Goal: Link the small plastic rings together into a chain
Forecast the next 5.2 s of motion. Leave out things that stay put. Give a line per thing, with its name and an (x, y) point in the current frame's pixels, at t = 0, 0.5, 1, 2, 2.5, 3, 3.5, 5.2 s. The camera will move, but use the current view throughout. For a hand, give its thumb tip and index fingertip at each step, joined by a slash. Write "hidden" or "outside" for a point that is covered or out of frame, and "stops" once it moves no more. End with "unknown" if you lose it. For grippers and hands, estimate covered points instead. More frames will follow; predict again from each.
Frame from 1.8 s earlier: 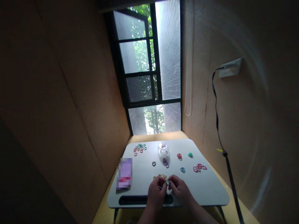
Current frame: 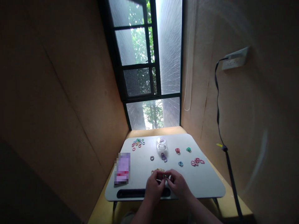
right hand: (168, 179)/(164, 176) (168, 178)/(166, 178) (168, 178)/(167, 179) (169, 178)/(168, 178) (168, 177)/(167, 179) (168, 178)/(165, 176) (168, 178)/(167, 173) (165, 178)/(168, 180)

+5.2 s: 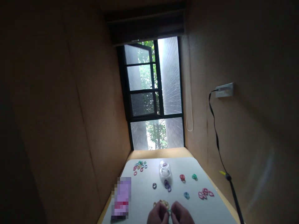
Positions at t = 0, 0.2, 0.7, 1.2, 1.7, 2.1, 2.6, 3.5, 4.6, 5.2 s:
right hand: (170, 214)/(173, 216) (172, 215)/(174, 217) (170, 217)/(173, 218) (173, 215)/(175, 216) (175, 218)/(174, 219) (172, 216)/(173, 218) (172, 214)/(171, 217) (174, 212)/(172, 211) (172, 212)/(172, 213) (168, 215)/(169, 217)

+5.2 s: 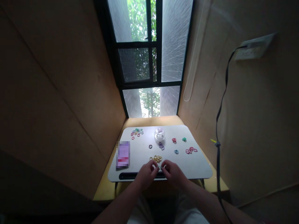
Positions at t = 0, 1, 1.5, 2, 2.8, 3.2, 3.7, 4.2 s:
small green plastic ring: (160, 168) (164, 155) (164, 154) (165, 152) (165, 154) (166, 160) (169, 164) (167, 165)
left hand: (158, 168)/(157, 168) (164, 155)/(163, 156) (163, 153)/(161, 154) (163, 152)/(162, 150) (165, 155)/(166, 155) (166, 160)/(168, 161) (169, 166)/(169, 167) (166, 167)/(166, 167)
right hand: (162, 168)/(162, 169) (164, 158)/(165, 160) (165, 155)/(167, 157) (167, 154)/(169, 155) (166, 158)/(165, 159) (169, 163)/(167, 162) (171, 165)/(170, 167) (168, 165)/(168, 166)

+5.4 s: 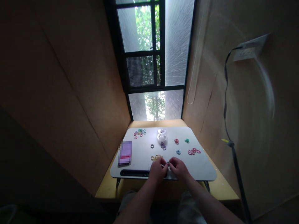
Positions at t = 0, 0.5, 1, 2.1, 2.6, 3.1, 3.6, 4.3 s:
small green plastic ring: (168, 164) (169, 163) (168, 164) (168, 163) (169, 165) (169, 164) (188, 138) (186, 140)
right hand: (169, 163)/(170, 166) (171, 164)/(170, 165) (169, 165)/(170, 168) (169, 164)/(169, 167) (169, 163)/(169, 166) (169, 163)/(170, 165) (189, 137)/(189, 139) (188, 133)/(189, 136)

